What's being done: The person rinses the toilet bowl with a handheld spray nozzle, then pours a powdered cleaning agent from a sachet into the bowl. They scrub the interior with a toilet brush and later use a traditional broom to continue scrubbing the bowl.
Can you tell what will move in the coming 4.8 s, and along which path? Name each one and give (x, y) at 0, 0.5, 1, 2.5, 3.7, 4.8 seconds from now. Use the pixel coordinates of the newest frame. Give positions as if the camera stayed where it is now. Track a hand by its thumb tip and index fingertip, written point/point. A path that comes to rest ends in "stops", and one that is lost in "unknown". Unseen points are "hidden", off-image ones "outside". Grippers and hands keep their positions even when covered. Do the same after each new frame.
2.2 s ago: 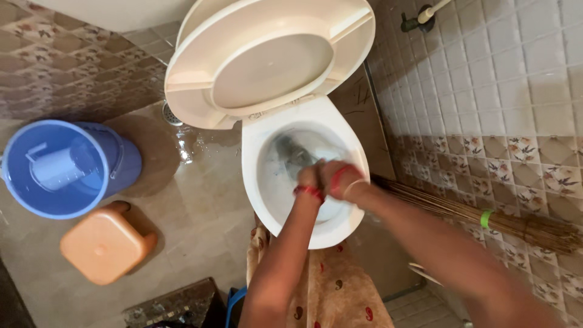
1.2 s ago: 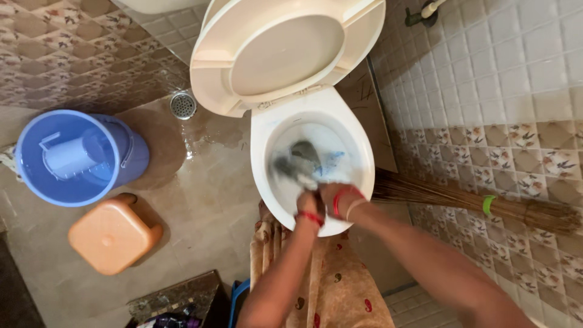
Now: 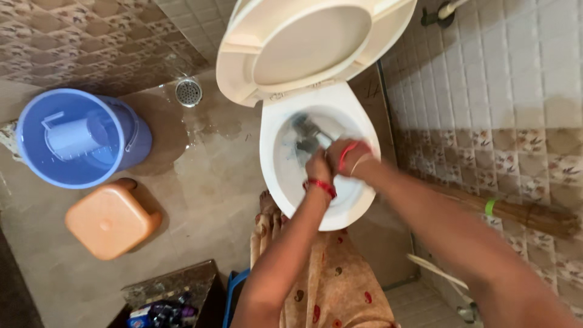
grey toilet brush: (322, 140) (312, 162) (344, 148) (384, 171) (368, 215) outside
left hand: (319, 152)/(328, 152) (314, 170)/(319, 163) (332, 177)/(334, 170) (391, 202)/(394, 200) (370, 212)/(365, 210) unknown
right hand: (336, 171)/(340, 166) (339, 184)/(332, 175) (350, 168)/(349, 158) (401, 188)/(396, 171) (390, 233)/(383, 226) outside

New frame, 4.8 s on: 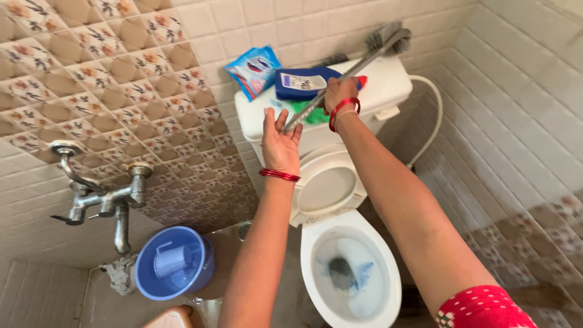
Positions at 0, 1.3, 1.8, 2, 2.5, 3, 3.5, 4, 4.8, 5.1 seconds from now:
grey toilet brush: (351, 73) hidden hidden hidden hidden hidden hidden hidden (254, 95) (254, 95)
stick broom with green band: (519, 297) (519, 297) (433, 296) (424, 297) (425, 300) (420, 303) (382, 271) (355, 250) (317, 285) (295, 268)
left hand: (267, 115)/(272, 107) (376, 189)/(384, 191) (425, 276)/(421, 275) (440, 293)/(434, 293) (466, 302)/(450, 302) outside outside/(380, 310) (346, 317)/(334, 271) (257, 305)/(274, 277) (247, 305)/(260, 272)
right hand: (330, 79)/(336, 84) (425, 192)/(421, 192) (488, 281)/(488, 276) (504, 299)/(502, 289) (485, 302)/(506, 302) (490, 327)/outside (384, 292)/(385, 292) (348, 261)/(353, 262) (289, 276)/(309, 281) (271, 266)/(284, 265)

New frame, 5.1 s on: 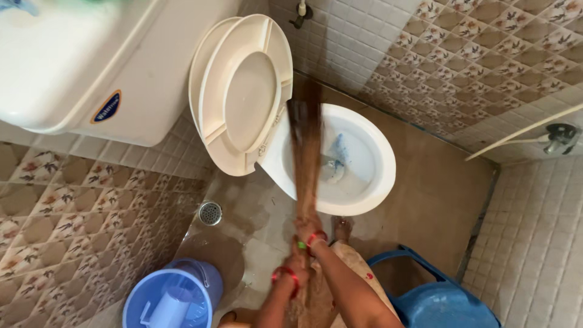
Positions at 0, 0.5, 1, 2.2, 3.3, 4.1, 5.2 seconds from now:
stick broom with green band: (306, 196) (330, 195) (333, 203) (364, 221) (421, 195) (433, 122) (410, 156)
left hand: (312, 271)/(292, 233) (309, 278)/(297, 239) (312, 276)/(299, 238) (351, 293)/(334, 252) (393, 196)/(381, 198) (407, 108)/(396, 117) (401, 150)/(396, 142)
right hand: (295, 218)/(306, 205) (309, 225)/(315, 218) (316, 213)/(315, 216) (344, 234)/(363, 216) (416, 201)/(417, 167) (437, 146)/(415, 109) (412, 164)/(391, 161)

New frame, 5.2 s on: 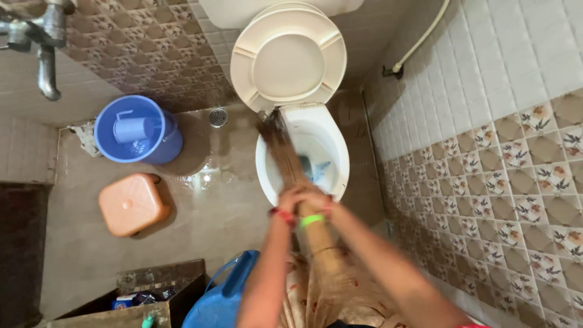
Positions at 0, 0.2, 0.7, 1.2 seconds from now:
stick broom with green band: (299, 190) (351, 187) (341, 187) (328, 190)
left hand: (305, 187)/(311, 182) (344, 182)/(348, 177) (344, 181)/(342, 175) (332, 184)/(329, 181)
right hand: (297, 197)/(293, 184) (342, 191)/(339, 177) (333, 192)/(331, 179) (326, 197)/(324, 181)

